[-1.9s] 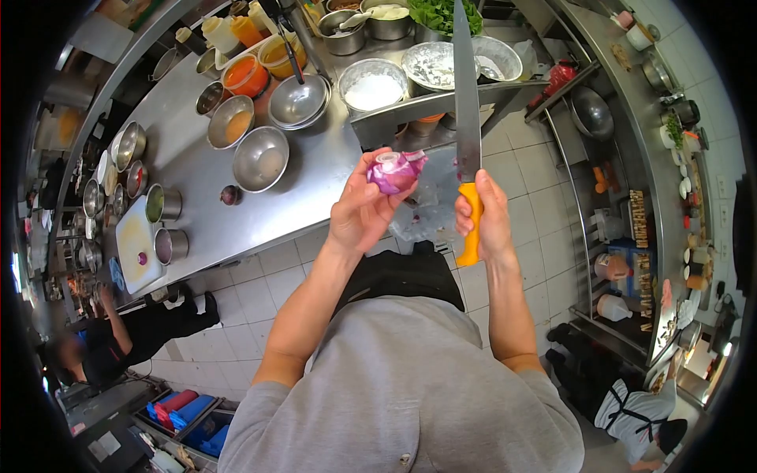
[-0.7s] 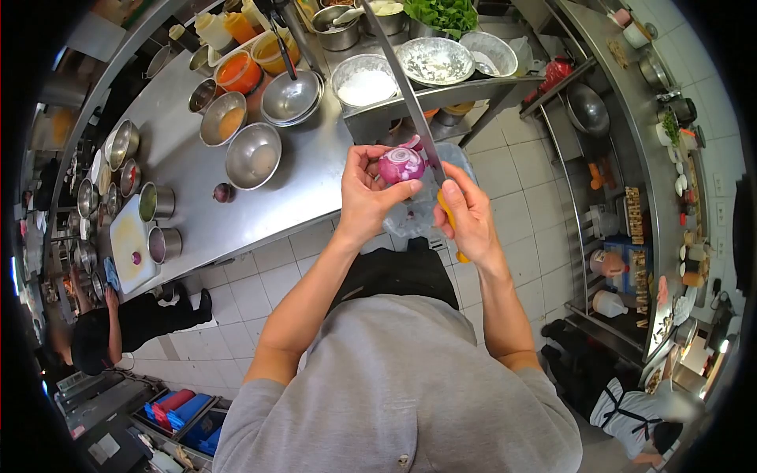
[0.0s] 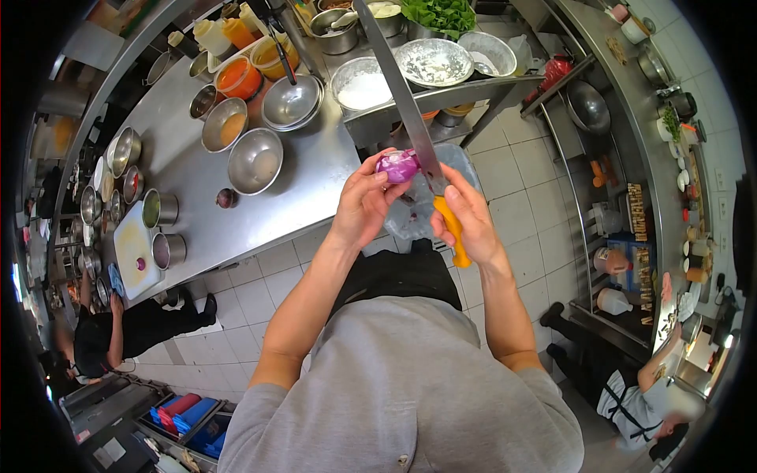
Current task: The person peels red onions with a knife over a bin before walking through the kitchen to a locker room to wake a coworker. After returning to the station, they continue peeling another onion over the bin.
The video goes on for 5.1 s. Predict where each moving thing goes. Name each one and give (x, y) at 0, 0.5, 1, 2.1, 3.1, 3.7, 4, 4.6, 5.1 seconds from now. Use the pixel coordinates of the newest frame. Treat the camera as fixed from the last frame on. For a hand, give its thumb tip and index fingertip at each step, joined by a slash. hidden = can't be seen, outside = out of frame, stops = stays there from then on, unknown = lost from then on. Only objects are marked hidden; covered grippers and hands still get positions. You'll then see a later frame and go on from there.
long knife with yellow handle: (420, 140) (442, 132) (418, 134) (459, 127) (455, 131) (448, 146) (429, 134) (426, 126) (441, 121)
red onion: (397, 167) (398, 168) (404, 166) (386, 158) (395, 164) (387, 168) (392, 162) (395, 165) (385, 177)
left hand: (381, 173)/(396, 150) (390, 165)/(404, 151) (394, 163)/(403, 152) (364, 149)/(395, 144) (370, 153)/(401, 154) (363, 159)/(391, 158) (369, 156)/(396, 155) (368, 160)/(399, 157) (360, 168)/(399, 166)
right hand: (451, 185)/(430, 165) (457, 178)/(443, 162) (447, 185)/(430, 162) (475, 171)/(463, 153) (468, 177)/(459, 162) (459, 181)/(463, 166) (452, 187)/(440, 171) (445, 176)/(427, 164) (455, 171)/(441, 157)

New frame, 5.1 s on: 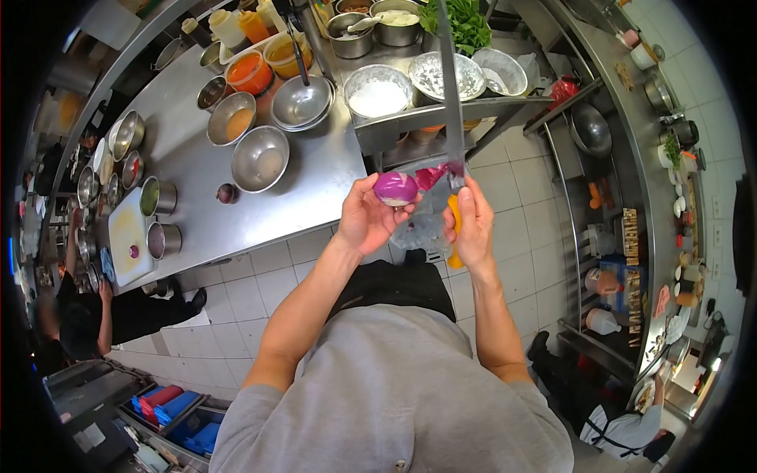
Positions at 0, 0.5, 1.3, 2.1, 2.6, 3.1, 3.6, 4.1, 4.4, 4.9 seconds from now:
long knife with yellow handle: (454, 137) (463, 145) (455, 158) (408, 152) (446, 152) (434, 146) (306, 206) (212, 224) (187, 202) (194, 205)
red onion: (395, 188) (384, 178) (380, 173) (394, 174) (391, 165) (355, 191) (219, 298) (144, 299) (130, 285) (124, 253)
left hand: (371, 177)/(409, 178) (362, 169)/(393, 162) (371, 171)/(384, 157) (406, 191)/(381, 157) (375, 162)/(398, 157) (348, 196)/(349, 171) (223, 300)/(212, 288) (152, 295)/(132, 296) (134, 280)/(122, 286) (125, 250)/(121, 252)
right hand: (465, 188)/(451, 173) (472, 191)/(459, 179) (465, 197)/(460, 186) (429, 197)/(417, 180) (458, 193)/(453, 176) (459, 194)/(462, 178) (325, 237)/(338, 232) (230, 252)/(240, 246) (203, 225)/(212, 218) (202, 246)/(212, 242)

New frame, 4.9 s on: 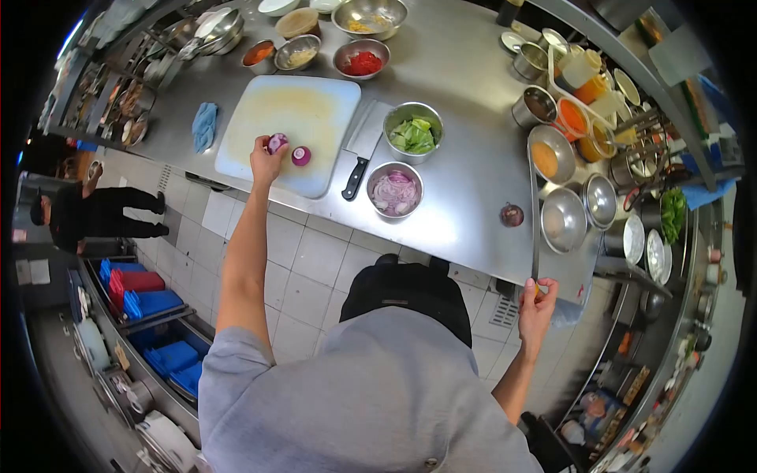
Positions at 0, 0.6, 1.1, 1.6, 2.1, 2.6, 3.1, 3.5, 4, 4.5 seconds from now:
long knife with yellow handle: (536, 231) (559, 305) (566, 357) (594, 356) (631, 342) (656, 335) (670, 333) stops
red onion: (511, 215) (511, 215) (524, 229) (598, 289) (633, 311) (652, 328) (657, 338) (659, 335) (655, 342) (651, 340)
left hand: (287, 144)/(270, 139) (504, 236)/(511, 204) (536, 251)/(530, 228) (605, 299)/(606, 284) (640, 319)/(641, 309) (655, 342)/(660, 326) (657, 353)/(666, 336) (660, 350)/(669, 332) (656, 353)/(666, 337) (656, 347)/(661, 334)
right hand: (530, 281)/(538, 283) (530, 345)/(536, 350) (561, 380)/(553, 381) (588, 374)/(579, 375) (621, 369)/(617, 363) (645, 365)/(643, 360) (656, 364)/(655, 358) (664, 358)/(666, 347) (664, 357)/(665, 348) (657, 358)/(660, 349)

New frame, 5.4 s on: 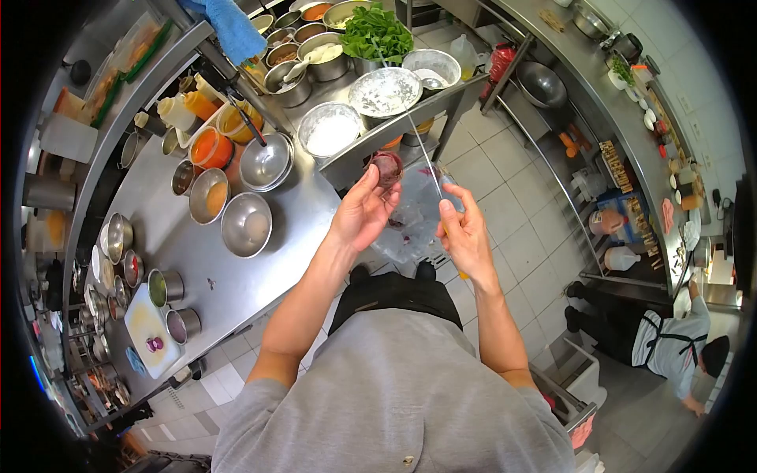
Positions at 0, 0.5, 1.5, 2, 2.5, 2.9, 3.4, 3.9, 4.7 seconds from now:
long knife with yellow handle: (432, 171) (392, 156) (407, 151) (447, 153) (449, 155) (410, 172) (404, 158) (411, 151) (438, 146)
red onion: (384, 169) (405, 175) (399, 198) (391, 213) (365, 183) (374, 181) (396, 182) (402, 184) (383, 194)
left hand: (371, 168)/(388, 162) (396, 176)/(408, 163) (402, 212)/(405, 178) (364, 216)/(405, 194) (343, 179)/(368, 168) (348, 183)/(373, 174) (374, 182)/(400, 177) (387, 190)/(406, 182) (360, 192)/(388, 179)
right hand: (443, 202)/(441, 196) (430, 214)/(434, 182) (425, 197)/(425, 189) (476, 190)/(458, 246) (464, 193)/(444, 209) (428, 205)/(434, 208) (432, 202)/(418, 186) (432, 200)/(420, 185) (455, 187)/(432, 192)

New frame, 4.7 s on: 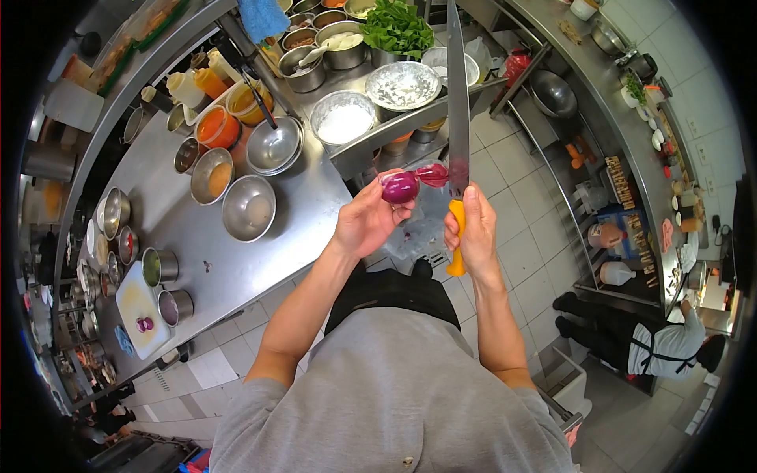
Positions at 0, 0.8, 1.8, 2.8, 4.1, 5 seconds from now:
long knife with yellow handle: (459, 144) (436, 155) (442, 151) (481, 148) (423, 160) (395, 156)
red onion: (400, 187) (403, 179) (413, 188) (383, 176) (405, 193) (385, 197)
left hand: (376, 182)/(406, 172) (396, 186)/(399, 160) (411, 194)/(416, 168) (360, 173)/(396, 165) (410, 211)/(404, 172) (390, 212)/(385, 177)
right hand: (473, 187)/(448, 189) (455, 192)/(439, 190) (459, 194)/(439, 184) (487, 187)/(470, 199) (445, 207)/(431, 193) (420, 206)/(408, 195)

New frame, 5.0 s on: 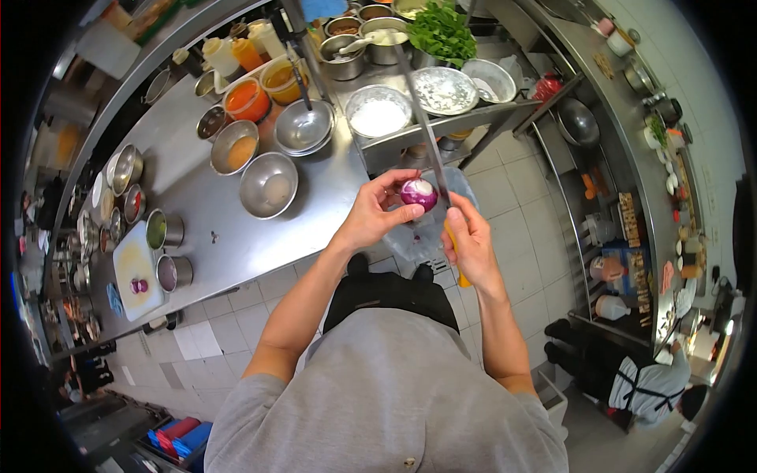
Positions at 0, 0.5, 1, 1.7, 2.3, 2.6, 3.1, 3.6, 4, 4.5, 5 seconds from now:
long knife with yellow handle: (434, 157) (415, 167) (332, 310) (369, 446) (438, 388) (463, 373) (416, 388) (389, 391) (356, 393) (327, 416) (327, 418)
red onion: (418, 195) (393, 222) (341, 355) (399, 447) (466, 388) (497, 380) (491, 438) outside (478, 472) (474, 460) (473, 464)
left hand: (421, 210)/(420, 176) (397, 230)/(386, 205) (338, 372)/(331, 353) (405, 449)/(384, 448) (480, 382)/(450, 393) (509, 373)/(481, 387) (494, 436)/(483, 442) outside (477, 472)/(472, 471) (472, 463)/(468, 460) (471, 466)/(467, 464)
right hand: (452, 210)/(440, 197) (448, 210)/(436, 202) (378, 313)/(365, 309) (405, 436)/(393, 430) (482, 363)/(456, 366) (499, 346)/(475, 349) (435, 378)/(428, 369) (391, 389)/(400, 387) (362, 388)/(367, 387) (331, 413)/(336, 411) (331, 413)/(336, 410)

